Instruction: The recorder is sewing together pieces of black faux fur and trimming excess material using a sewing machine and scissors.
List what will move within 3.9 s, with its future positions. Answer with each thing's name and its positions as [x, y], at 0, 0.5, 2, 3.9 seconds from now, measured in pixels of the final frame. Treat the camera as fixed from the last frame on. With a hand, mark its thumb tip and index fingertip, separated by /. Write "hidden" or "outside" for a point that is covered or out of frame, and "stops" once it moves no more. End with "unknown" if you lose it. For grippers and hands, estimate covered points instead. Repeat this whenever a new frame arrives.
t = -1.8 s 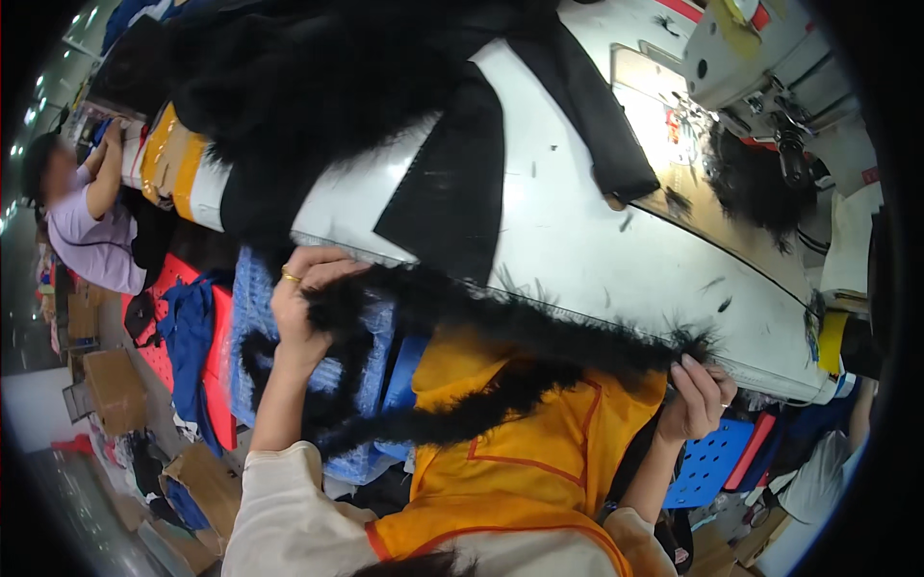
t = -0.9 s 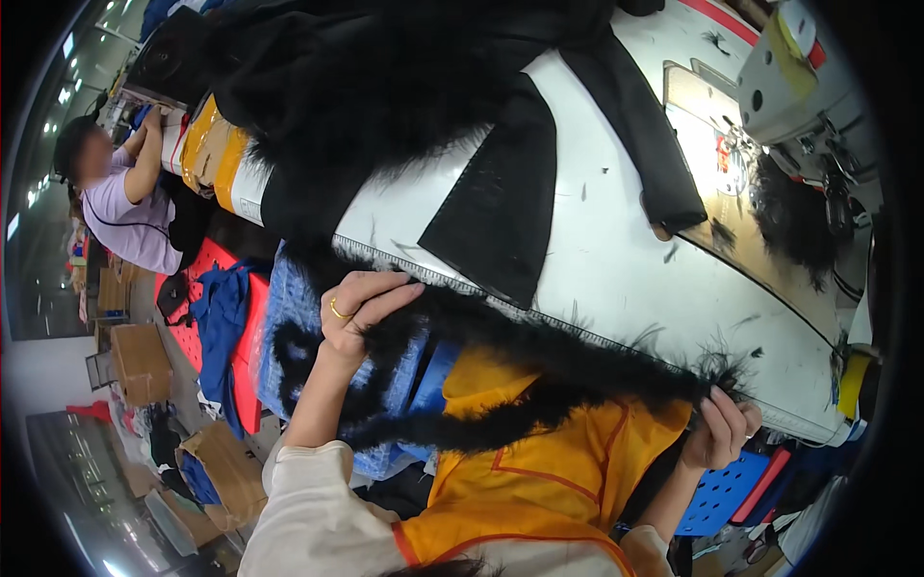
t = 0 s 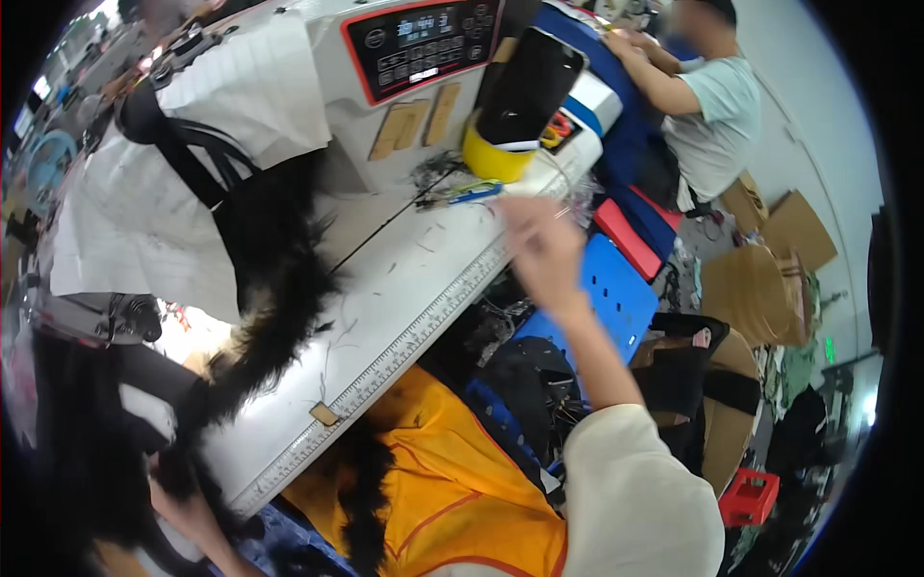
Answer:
black faux fur strip: [260, 353] [250, 375] [286, 419] [201, 385]
yellow-handled scissors: hidden hidden [367, 377] [297, 225]
short black faux fur piece: [225, 271] [225, 271] [225, 271] [279, 176]
left hand: [180, 463]/[156, 447] [188, 457]/[172, 454] [301, 462]/[277, 445] [198, 385]/[186, 367]
right hand: [509, 214]/[506, 197] [550, 123]/[544, 102] [384, 395]/[367, 346] [266, 219]/[238, 212]

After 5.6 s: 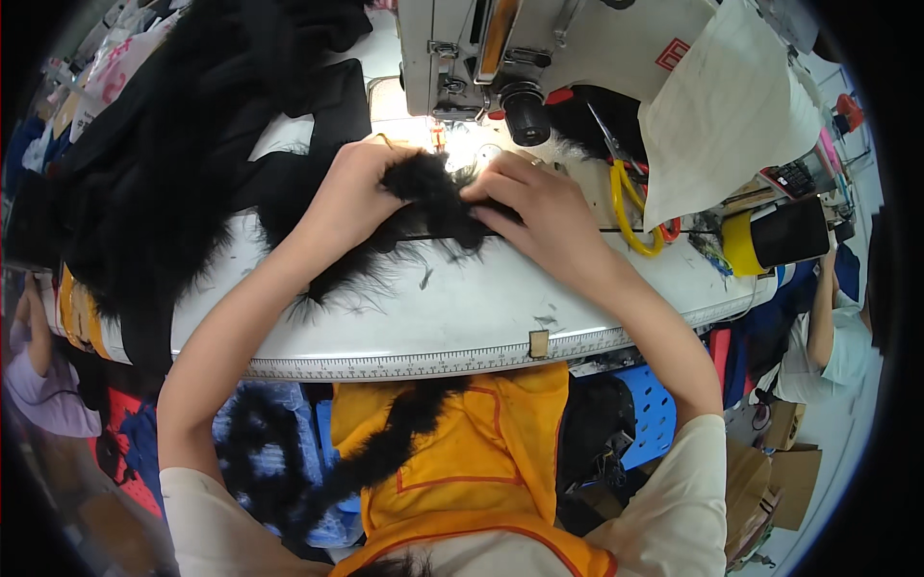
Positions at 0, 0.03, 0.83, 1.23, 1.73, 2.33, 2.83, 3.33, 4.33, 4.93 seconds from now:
black faux fur strip: [419, 185] [419, 182] [417, 186] [417, 175] [416, 166] [419, 198] [413, 176] [421, 187] [432, 186] [428, 182]
short black faux fur piece: [484, 213] [484, 209] [495, 169] [492, 156] [491, 148] [535, 200] [474, 196] [485, 185] [493, 161] [487, 165]
left hand: [411, 192]/[429, 162] [410, 192]/[426, 164] [385, 182]/[416, 151] [409, 155]/[417, 123] [403, 149]/[414, 116] [361, 188]/[392, 154] [398, 176]/[400, 150] [400, 190]/[413, 157] [389, 176]/[426, 162] [397, 167]/[428, 152]
right hand: [485, 214]/[480, 195] [480, 210]/[477, 192] [463, 182]/[485, 161] [466, 179]/[491, 155] [460, 152]/[480, 140] [550, 209]/[551, 185] [480, 195]/[462, 175] [469, 190]/[460, 169] [468, 163]/[494, 128] [466, 148]/[480, 134]

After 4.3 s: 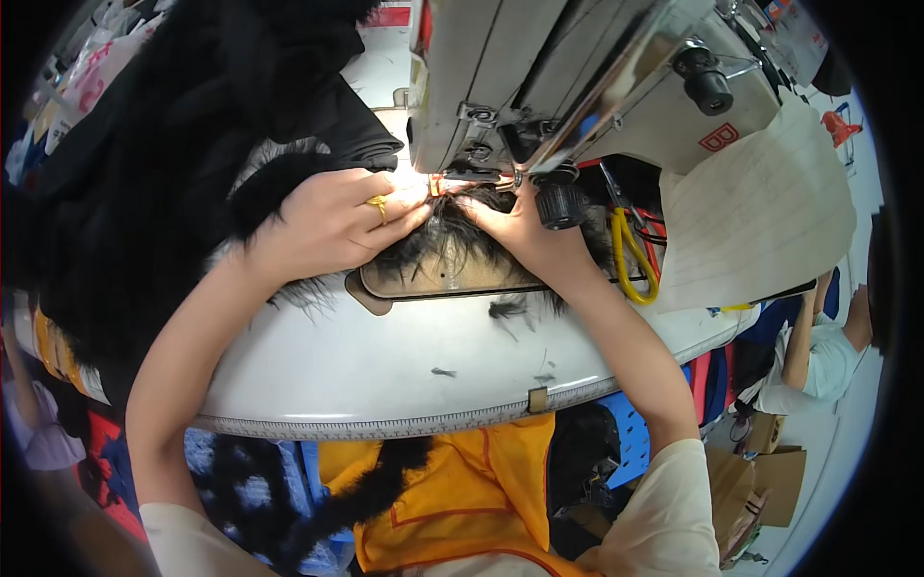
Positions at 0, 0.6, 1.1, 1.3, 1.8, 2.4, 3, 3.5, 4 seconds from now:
black faux fur strip: [426, 231] [422, 228] [389, 213] [386, 235] [340, 207] [411, 232] [402, 212] [401, 192] [402, 176]
short black faux fur piece: [491, 205] [486, 211] [485, 212] [509, 236] [478, 248] [490, 227] hidden hidden hidden
left hand: [381, 222]/[421, 208] [390, 210]/[423, 195] [365, 202]/[401, 181] [332, 218]/[354, 184] [354, 223]/[353, 193] [405, 242]/[414, 202] [418, 238]/[404, 197] [399, 216]/[405, 174] [401, 190]/[414, 138]
right hand: [463, 205]/[492, 167] [463, 192]/[478, 175] [463, 192]/[481, 168] [508, 236]/[505, 216] [525, 242]/[485, 219] [519, 237]/[492, 206] [461, 240]/[459, 222] [455, 213]/[460, 190] [454, 206]/[490, 195]

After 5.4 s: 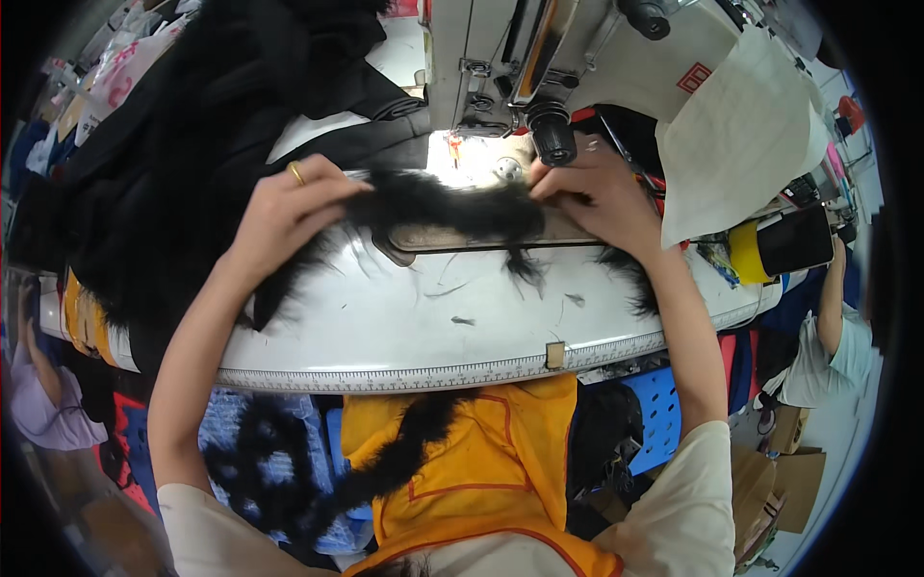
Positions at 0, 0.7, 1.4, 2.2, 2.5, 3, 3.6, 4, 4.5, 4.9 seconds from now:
black faux fur strip: [433, 205] [410, 226] [465, 193] [461, 208] [462, 203] [457, 171] [458, 162] [432, 187] [389, 234] [397, 212]
left hand: [338, 214]/[365, 188] [354, 196]/[387, 173] [446, 202]/[444, 178] [430, 209]/[434, 185] [426, 204]/[434, 183] [425, 170]/[432, 148] [431, 157]/[430, 141] [314, 94]/[338, 114] [340, 158]/[345, 127] [325, 195]/[347, 166]
right hand: [554, 201]/[542, 194] [470, 251]/[426, 239] [520, 207]/[489, 191] [502, 209]/[481, 180] [495, 210]/[479, 183] [479, 174]/[505, 154] [476, 164]/[505, 154] [526, 178]/[527, 159] [474, 235]/[428, 212] [450, 269]/[405, 252]

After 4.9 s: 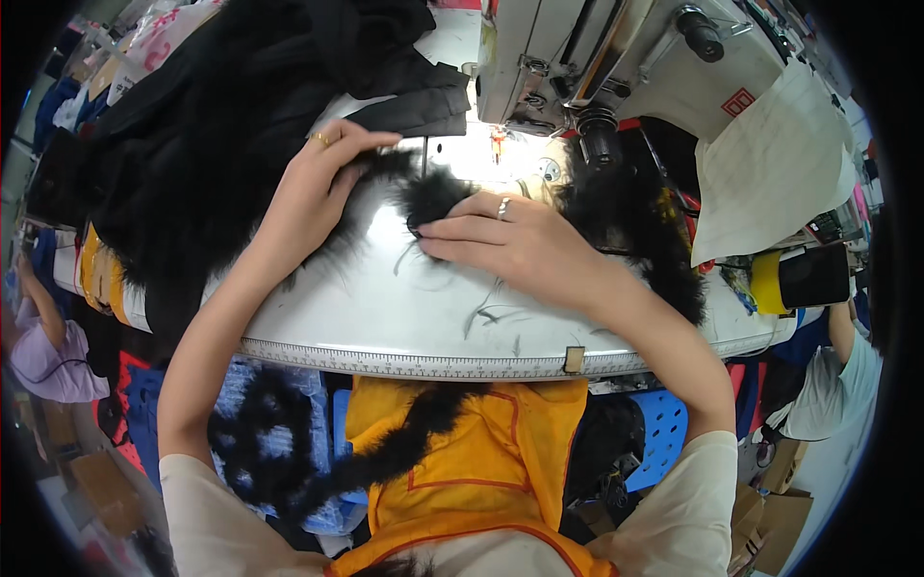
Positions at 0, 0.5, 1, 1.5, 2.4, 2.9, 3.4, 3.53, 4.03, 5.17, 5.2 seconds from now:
black faux fur strip: [433, 199] [471, 216] [454, 209] [480, 208] [500, 173] [504, 159] [507, 154] [491, 205] [399, 236] [470, 236] [469, 227]
long black faux fur boa: [375, 464] [375, 464] [375, 464] [375, 464] [375, 464] [375, 464] [375, 464] [375, 464] [375, 464] [344, 473] [341, 475]
left hand: [363, 174]/[388, 148] [431, 221]/[455, 195] [430, 180]/[442, 158] [449, 200]/[461, 185] [474, 159]/[473, 130] [474, 149]/[471, 123] [465, 147]/[459, 122] [426, 205]/[445, 175] [257, 250]/[266, 219] [471, 376]/[471, 358] [471, 371]/[470, 354]
right hand: [480, 261]/[438, 240] [535, 238]/[496, 243] [521, 243]/[483, 229] [525, 223]/[495, 195] [516, 175]/[518, 151] [515, 169]/[530, 144] [529, 167]/[532, 143] [538, 210]/[527, 188] [602, 248]/[580, 208] [595, 272]/[569, 253] [593, 279]/[566, 261]

